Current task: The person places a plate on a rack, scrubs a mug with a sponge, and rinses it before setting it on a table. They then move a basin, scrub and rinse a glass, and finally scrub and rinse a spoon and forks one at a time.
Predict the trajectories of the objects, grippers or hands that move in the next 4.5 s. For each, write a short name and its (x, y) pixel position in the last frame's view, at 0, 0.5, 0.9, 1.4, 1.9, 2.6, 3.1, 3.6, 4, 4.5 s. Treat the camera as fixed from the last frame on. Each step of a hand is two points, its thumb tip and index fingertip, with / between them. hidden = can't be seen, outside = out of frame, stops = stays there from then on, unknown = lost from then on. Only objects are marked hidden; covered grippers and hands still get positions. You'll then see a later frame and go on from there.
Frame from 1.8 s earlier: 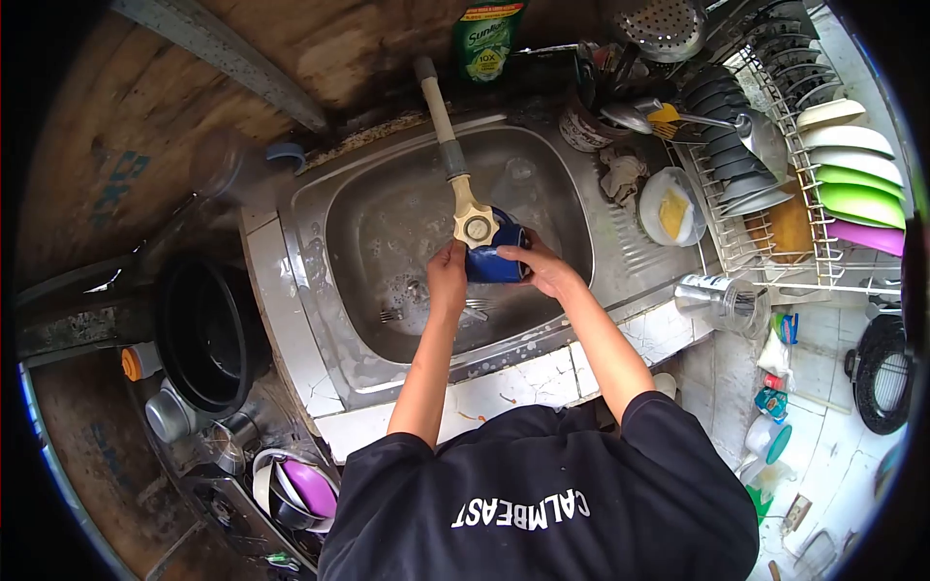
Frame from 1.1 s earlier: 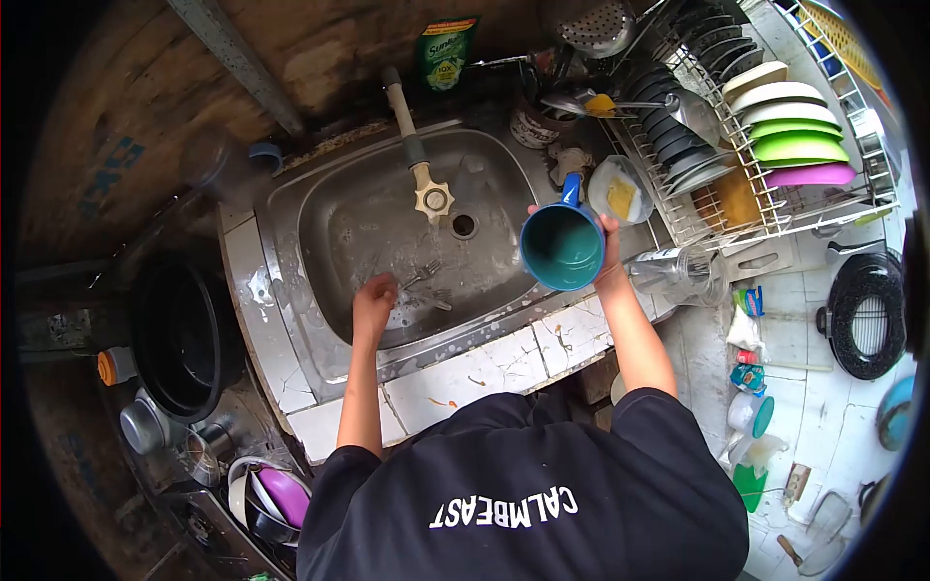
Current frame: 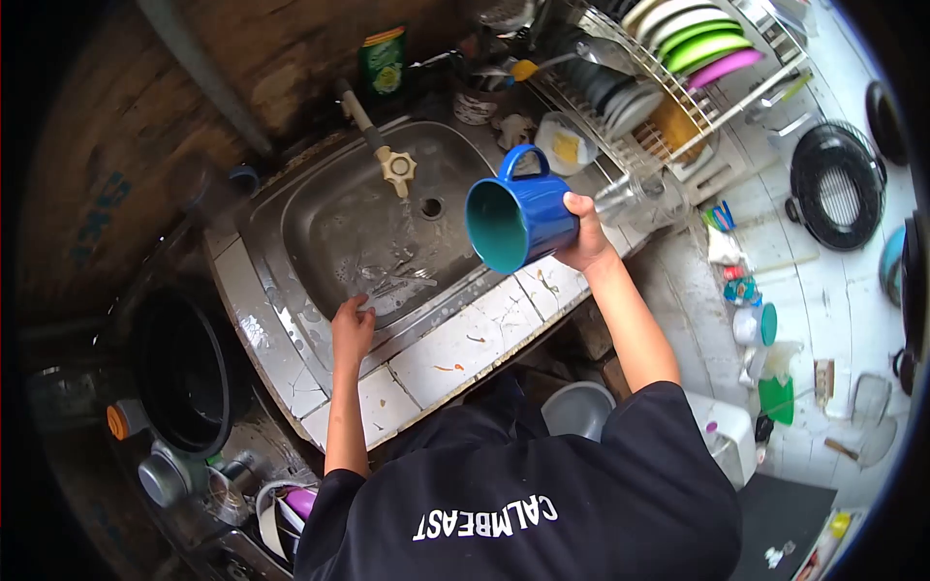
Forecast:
blue mug: (523, 219) (669, 480) (596, 561) (634, 484) (635, 456) (640, 460) (640, 460) hidden hidden hidden
large grey basin: (578, 411) (578, 411) (578, 411) (578, 411) (578, 411) (571, 419) (652, 352) (580, 115) (544, 43) (214, 341)
left hand: (371, 314)/(365, 300) (455, 301)/(459, 288) (579, 355)/(589, 346) (490, 431)/(492, 419) (462, 476)/(456, 467) (481, 455)/(479, 444) (421, 401)/(424, 388) (324, 375)/(326, 363) (318, 385)/(316, 371) (258, 431)/(248, 426)
right hand: (569, 193)/(523, 191) (694, 483)/(689, 481) (624, 569)/(611, 573) (641, 494)/(663, 488) (641, 466)/(662, 454) (583, 459)/(579, 454) (691, 407)/(689, 400) (698, 223)/(718, 193) (663, 150)/(661, 138) (286, 384)/(270, 337)

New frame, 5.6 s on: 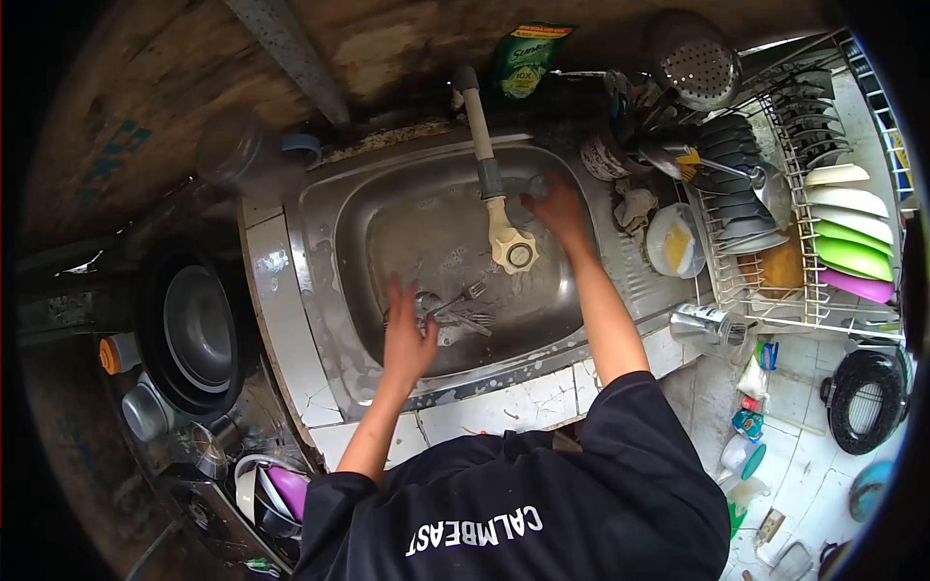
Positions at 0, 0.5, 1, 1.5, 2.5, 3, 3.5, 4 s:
clear drinking glass: (538, 190) (490, 269) (498, 266) (489, 279) (496, 297) (456, 305) (459, 344) (441, 367)
yellow sponge: (676, 244) (676, 244) (676, 244) (672, 235) (706, 250) (583, 288) (505, 337) (464, 350)
left hand: (429, 320)/(415, 282) (505, 290)/(487, 246) (501, 284)/(492, 244) (485, 254)/(488, 260) (487, 297)/(487, 269) (441, 282)/(455, 287) (457, 371)/(439, 319) (448, 373)/(451, 333)
right hand: (523, 203)/(552, 172) (521, 270)/(507, 268) (632, 263)/(627, 251) (658, 244)/(675, 221) (718, 237)/(705, 231) (590, 267)/(571, 267) (508, 337)/(493, 322) (462, 365)/(441, 370)

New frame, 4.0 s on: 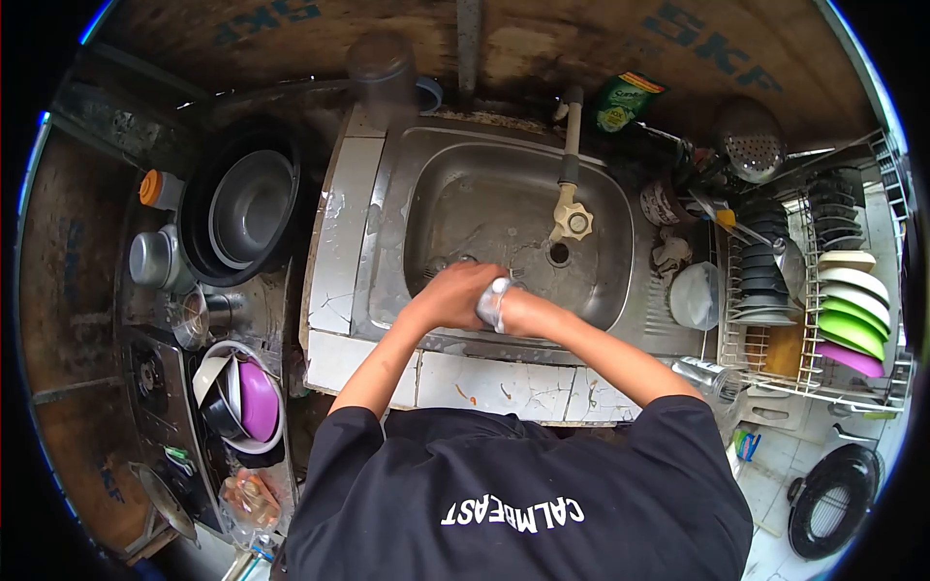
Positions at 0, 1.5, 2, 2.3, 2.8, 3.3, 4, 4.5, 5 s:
clear drinking glass: (477, 298) (519, 286) (537, 295) (525, 270) (481, 250) (486, 227) (475, 216) (472, 207) (502, 243)
yellow sponge: (496, 302) (535, 291) (558, 298) (554, 279) (507, 263) (505, 185) (476, 229) (474, 228) (533, 171)
left hand: (479, 308)/(499, 269) (517, 302)/(538, 259) (520, 333)/(549, 287) (529, 295)/(540, 242) (465, 216)/(493, 215) (466, 192)/(499, 187) (451, 177)/(496, 178) (454, 169)/(492, 178) (483, 194)/(513, 196)
right hand: (488, 314)/(469, 311) (525, 291)/(515, 284) (529, 311)/(525, 311) (567, 282)/(544, 268) (502, 278)/(508, 258) (501, 199)/(512, 167) (487, 250)/(481, 211) (493, 249)/(490, 210) (539, 180)/(541, 153)

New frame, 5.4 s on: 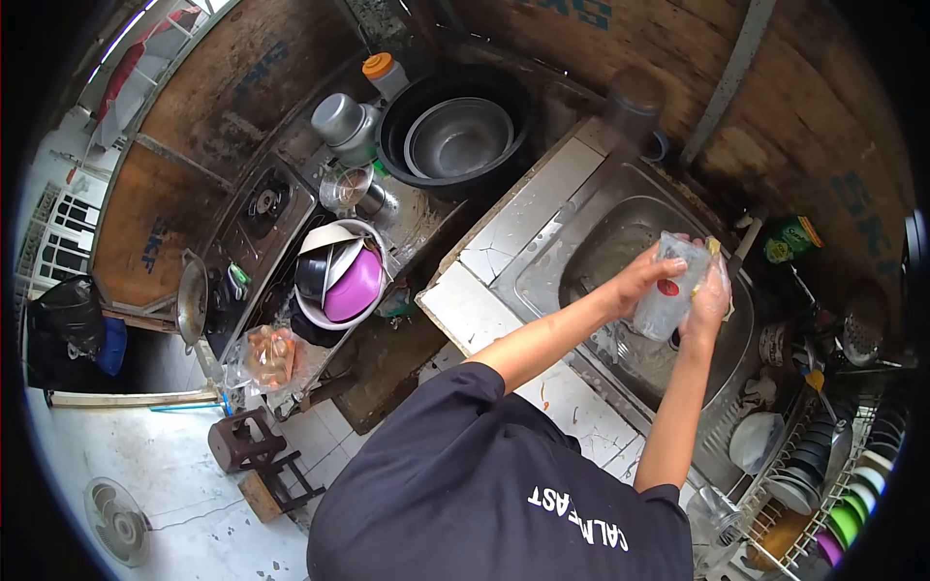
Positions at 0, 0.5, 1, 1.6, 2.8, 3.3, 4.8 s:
clear drinking glass: (668, 288) (659, 262) (678, 236) (663, 266) (665, 319) (659, 321) (670, 326)
yellow sponge: (716, 259) (666, 289) (650, 287) (636, 332) (758, 441) stops
left hand: (682, 263)/(687, 237) (680, 237)/(675, 228) (695, 231)/(677, 195) (677, 255)/(663, 218) (669, 329)/(676, 288) (638, 326)/(669, 301) (631, 313)/(638, 292)
right hand: (715, 255)/(703, 238) (676, 289)/(696, 267) (675, 277)/(666, 259) (663, 324)/(652, 310) (700, 298)/(685, 291) (668, 306)/(668, 296) (673, 331)/(695, 309)

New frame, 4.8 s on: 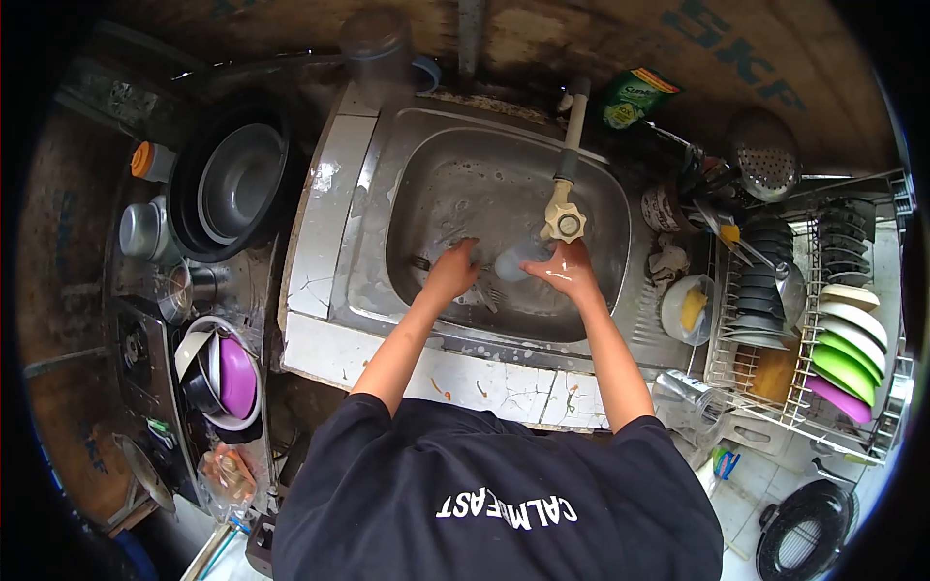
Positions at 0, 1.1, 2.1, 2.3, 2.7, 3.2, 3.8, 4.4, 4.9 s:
clear drinking glass: (523, 261) (522, 263) (552, 246) (546, 249) (522, 258) (515, 259) (563, 261) (497, 264) (514, 300)
left hand: (477, 264)/(475, 239) (509, 296)/(502, 258) (500, 276)/(490, 238) (493, 274)/(482, 237) (494, 290)/(491, 246) (497, 282)/(489, 241) (556, 250)/(553, 217) (512, 253)/(498, 240) (488, 305)/(506, 267)
right hand: (529, 267)/(544, 228) (542, 240)/(538, 239) (537, 262)/(554, 225) (534, 269)/(550, 230) (527, 267)/(550, 232) (543, 234)/(532, 239) (582, 246)/(567, 253) (526, 272)/(512, 282) (521, 326)/(548, 281)

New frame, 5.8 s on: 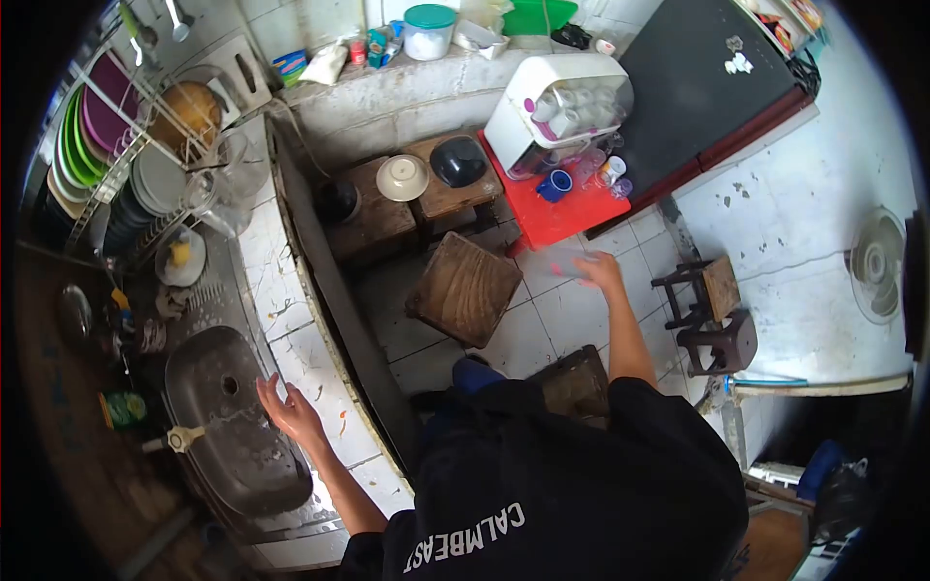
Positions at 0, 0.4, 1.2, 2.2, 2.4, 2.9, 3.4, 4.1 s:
clear drinking glass: (554, 264) (649, 295) (586, 183) hidden hidden hidden hidden hidden
metal fork: hidden hidden hidden hidden hidden hidden (256, 430) (221, 418)
left hand: (284, 388)/(273, 377) (379, 276)/(376, 259) (460, 291)/(447, 288) (455, 555)/(446, 554) (450, 560)/(441, 560) (268, 459)/(262, 460) (252, 428)/(252, 429) (215, 423)/(218, 418)
right hand: (576, 260)/(584, 254) (653, 300)/(671, 293) (580, 188)/(594, 177) (403, 384)/(399, 381) (324, 421)/(317, 421) (198, 334)/(194, 335) (171, 255)/(170, 249) (178, 268)/(173, 257)

